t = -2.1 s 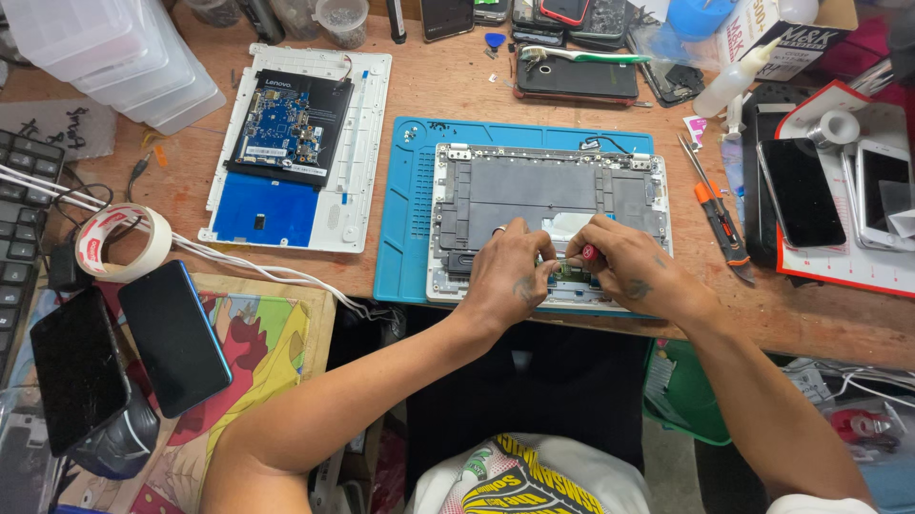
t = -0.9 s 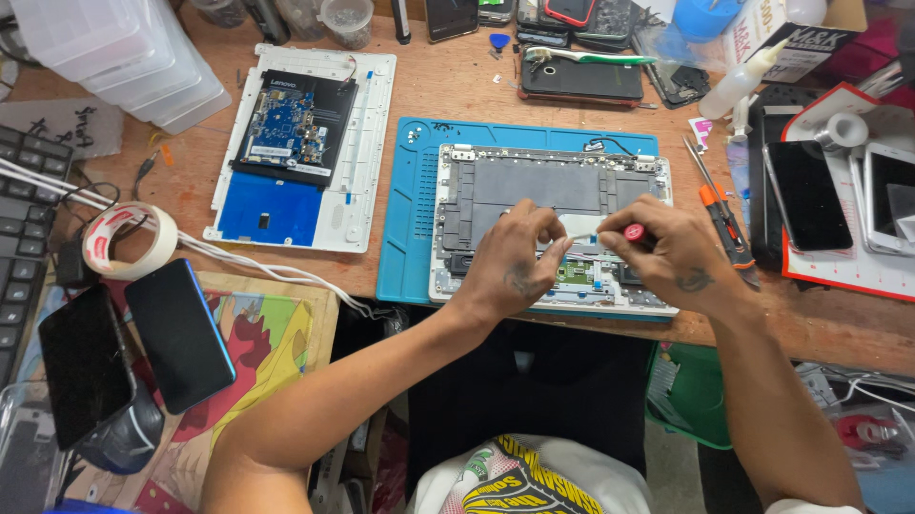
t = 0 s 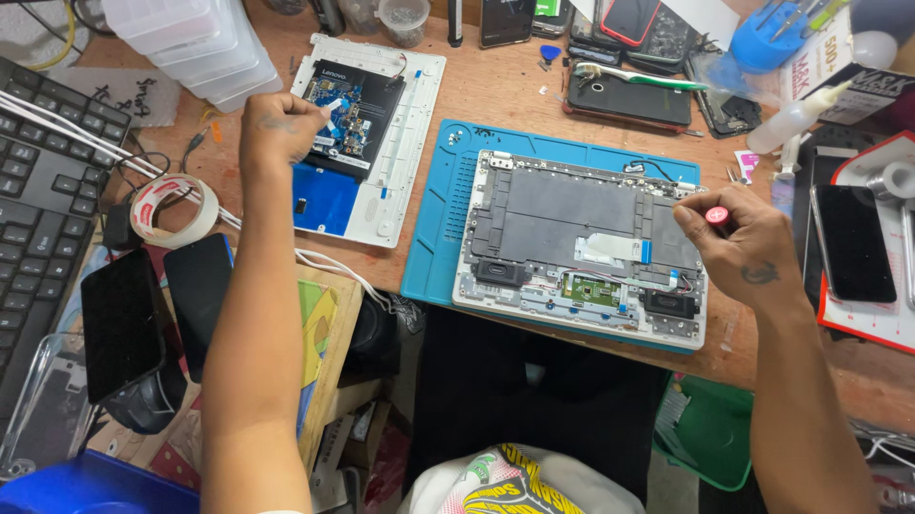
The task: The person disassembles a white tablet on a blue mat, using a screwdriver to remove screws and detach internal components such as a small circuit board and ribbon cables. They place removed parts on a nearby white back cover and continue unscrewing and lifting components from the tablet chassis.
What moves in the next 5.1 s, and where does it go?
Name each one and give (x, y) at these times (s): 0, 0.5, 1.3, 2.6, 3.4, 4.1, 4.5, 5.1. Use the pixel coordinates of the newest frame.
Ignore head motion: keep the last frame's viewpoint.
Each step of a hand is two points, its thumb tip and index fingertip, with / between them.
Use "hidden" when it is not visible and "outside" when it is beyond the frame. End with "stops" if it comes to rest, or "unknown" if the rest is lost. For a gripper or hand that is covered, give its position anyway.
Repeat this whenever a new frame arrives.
red-capped precision screwdriver: (716, 217) (714, 208) (723, 213) (746, 200) (768, 239) (728, 307) (730, 296) (696, 289)
short white ribbon cable: (330, 109) (317, 146) (289, 186) stops
left hand: (327, 113)/(319, 119) (307, 154)/(301, 149) (277, 189)/(272, 180) (585, 255)/(588, 246) (600, 312)/(599, 295) (603, 297)/(603, 287) (612, 283)/(613, 272) (610, 299)/(614, 289)
right hand: (678, 214)/(686, 206) (673, 203)/(681, 199) (681, 208)/(686, 203) (715, 176)/(722, 187) (736, 210)/(732, 211) (696, 292)/(699, 276) (699, 288)/(703, 266) (668, 294)/(678, 282)

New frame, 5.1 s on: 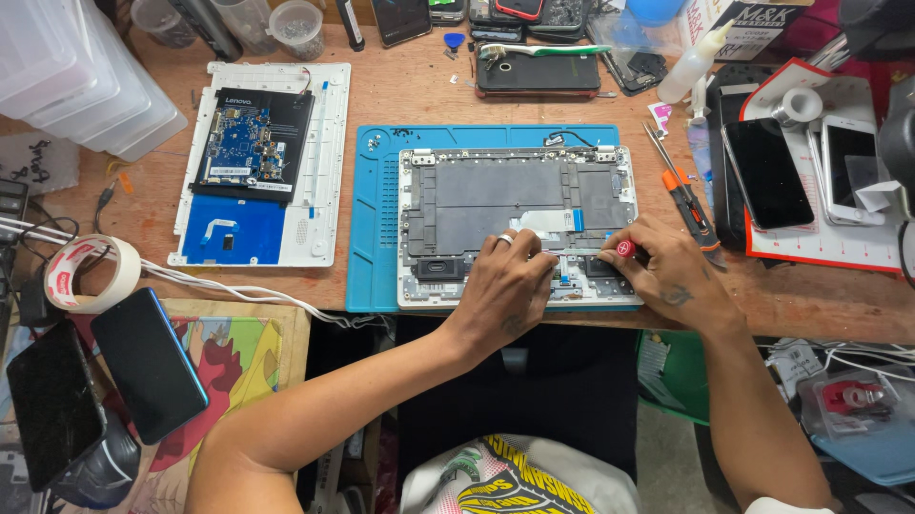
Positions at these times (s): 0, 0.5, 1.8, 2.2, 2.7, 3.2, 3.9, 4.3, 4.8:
red-capped precision screwdriver: (626, 250) (589, 259) (625, 250) (616, 248) (621, 249) (642, 243) (587, 230) (604, 224) (610, 222)
long white ribbon cable: (579, 251) (568, 252) (578, 249) (578, 250) (578, 237) (568, 230) (553, 246) (550, 233) (533, 221)
left hand: (548, 276)/(550, 265) (544, 274)/(549, 254) (550, 255)/(546, 255) (552, 255)/(547, 251) (561, 248)/(553, 247) (543, 223)/(540, 222) (535, 252)/(538, 247) (542, 243)/(529, 232) (508, 221)/(511, 222)
right hand: (602, 259)/(609, 246) (581, 268)/(556, 244) (613, 250)/(602, 240) (594, 243)/(602, 239) (598, 241)/(600, 234) (607, 216)/(607, 199) (559, 242)/(566, 231) (569, 233)/(574, 220) (566, 220)/(567, 203)

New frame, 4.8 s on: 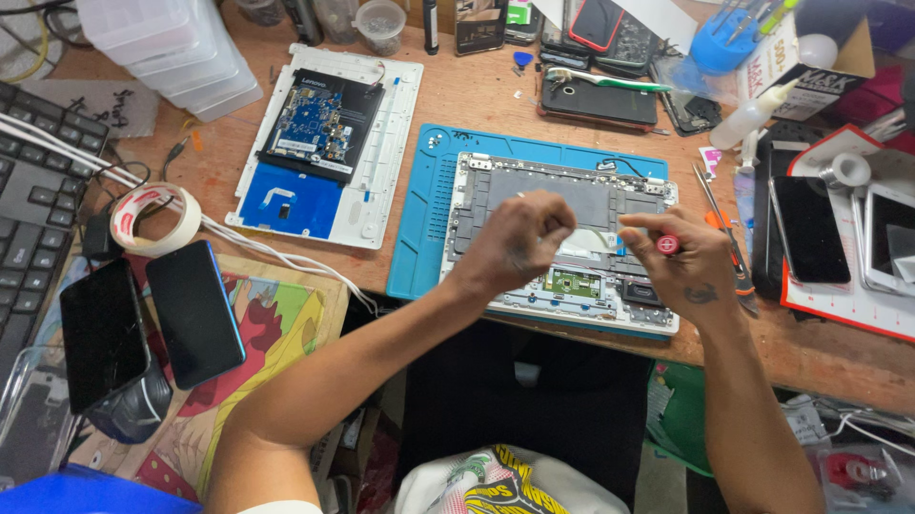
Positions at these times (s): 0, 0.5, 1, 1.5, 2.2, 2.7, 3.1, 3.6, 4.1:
red-capped precision screwdriver: (668, 246) (693, 230) (689, 234) (700, 236) (782, 258) (710, 279) (716, 295) (690, 305) (689, 302)
long white ribbon cable: (593, 233) (416, 208) (284, 190) (275, 181) (303, 184) stops
left hand: (568, 229)/(570, 231) (298, 139)/(303, 121) (246, 191)/(267, 177) (245, 184)/(244, 175) (421, 156)/(420, 152) (534, 234)/(546, 230) (504, 198)/(519, 196) (499, 280)/(491, 256) (499, 291)/(496, 258)
right hand: (623, 237)/(626, 221) (651, 203)/(655, 204) (647, 206)/(653, 207) (658, 206)/(662, 209) (737, 224)/(730, 227) (676, 267)/(681, 250) (671, 289)/(682, 272) (662, 314)/(673, 284) (668, 312)/(681, 293)

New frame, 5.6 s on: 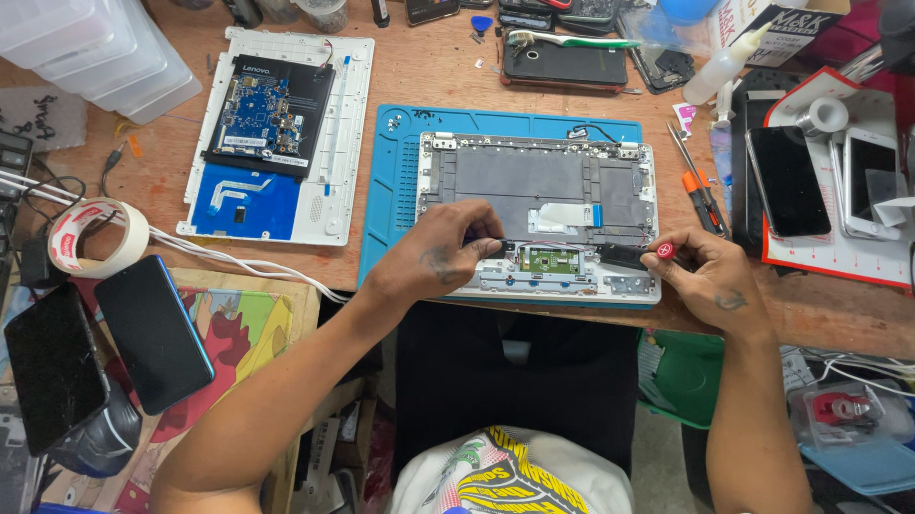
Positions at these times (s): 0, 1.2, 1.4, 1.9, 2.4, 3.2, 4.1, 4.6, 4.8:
red-capped precision screwdriver: (665, 250) (665, 249) (666, 251) (676, 246) (700, 226) (654, 210) (699, 200) (739, 221) (681, 229)
black wired speaker module: (489, 247) (496, 231) (490, 217) (491, 211) (485, 202) (507, 270) (493, 255) (460, 194) (471, 207)
black wired speaker module: (622, 256) (622, 255) (623, 256) (629, 250) (635, 225) (583, 211) (632, 201) (629, 210) (573, 228)
left hand: (501, 246)/(497, 241) (489, 226)/(505, 211) (484, 213)/(504, 205) (485, 206)/(501, 197) (479, 200)/(501, 188) (529, 286)/(528, 280) (511, 259)/(507, 250) (479, 199)/(488, 153) (477, 211)/(503, 176)
right hand: (647, 261)/(652, 253) (646, 259)/(653, 251) (647, 261)/(652, 252) (654, 254)/(662, 245) (665, 222)/(674, 220) (613, 205)/(623, 199) (660, 185)/(671, 185) (667, 193)/(681, 202) (611, 210)/(626, 214)

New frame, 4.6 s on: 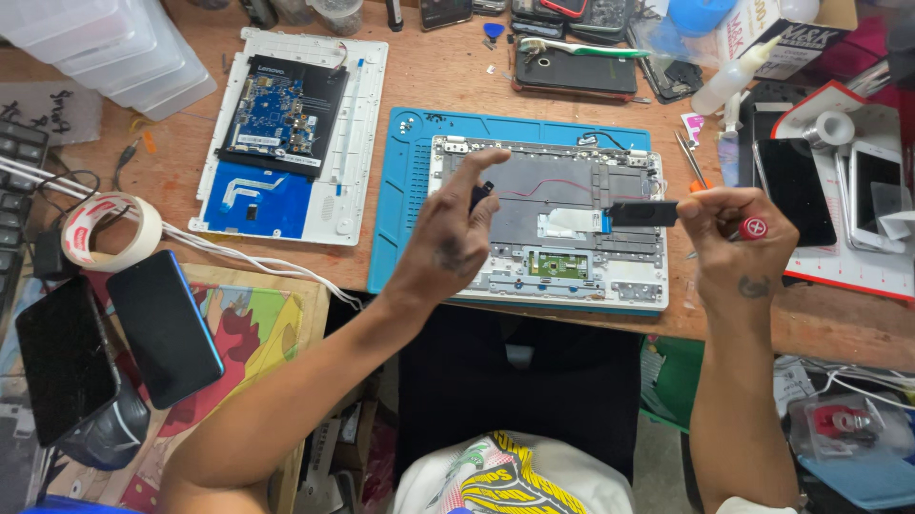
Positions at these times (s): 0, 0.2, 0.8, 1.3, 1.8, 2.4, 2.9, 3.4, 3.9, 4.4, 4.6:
red-capped precision screwdriver: (753, 228) (696, 235) (630, 226) hidden hidden hidden hidden (799, 348) (729, 178) (717, 191) (708, 192)
black wired speaker module: (480, 194) (492, 206) (495, 221) (302, 95) (285, 85) hidden hidden (319, 104) stops
black wired speaker module: (643, 214) (589, 230) (541, 226) (330, 95) (306, 94) (336, 72) (337, 80) stops
left hand: (496, 199)/(507, 154) (493, 211)/(520, 178) (525, 227)/(529, 211) (328, 98)/(316, 69) (296, 87)/(278, 74) (319, 61)/(293, 38) (320, 55)/(297, 25) (514, 244)/(518, 234) (518, 260)/(514, 252) stops
right hand: (681, 199)/(695, 208) (625, 214)/(640, 218) (564, 213)/(578, 206) (599, 333)/(612, 317) (589, 355)/(600, 343) (604, 366)/(615, 356) (627, 356)/(637, 348) (729, 298)/(723, 307) (771, 135)/(713, 143) (756, 153)/(701, 161) (744, 149)/(690, 161)

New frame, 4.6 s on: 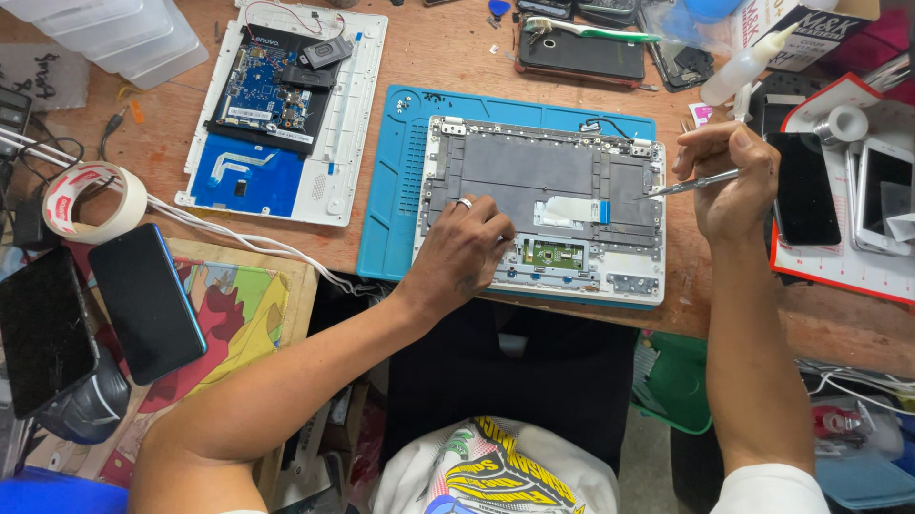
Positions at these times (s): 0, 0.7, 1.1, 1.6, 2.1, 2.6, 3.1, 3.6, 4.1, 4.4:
red-capped precision screwdriver: (705, 181) (704, 184) (701, 186) (696, 188) (696, 192) (693, 192) (694, 192) (706, 188) (661, 297) (638, 285)
left hand: (510, 244)/(504, 241) (509, 243)/(502, 243) (510, 245)/(504, 242) (509, 245)/(502, 241) (508, 252)/(500, 247) (503, 287)/(493, 273) (503, 285)/(495, 270) (508, 279)/(500, 264) (500, 284)/(495, 255) (493, 290)/(482, 259)
right hand: (744, 138)/(688, 149) (744, 140)/(686, 152) (741, 141)/(684, 155) (736, 144)/(681, 156) (736, 148)/(683, 158) (734, 148)/(681, 158) (732, 148)/(680, 158) (746, 139)/(689, 155) (620, 296)/(629, 270) (602, 299)/(613, 273)

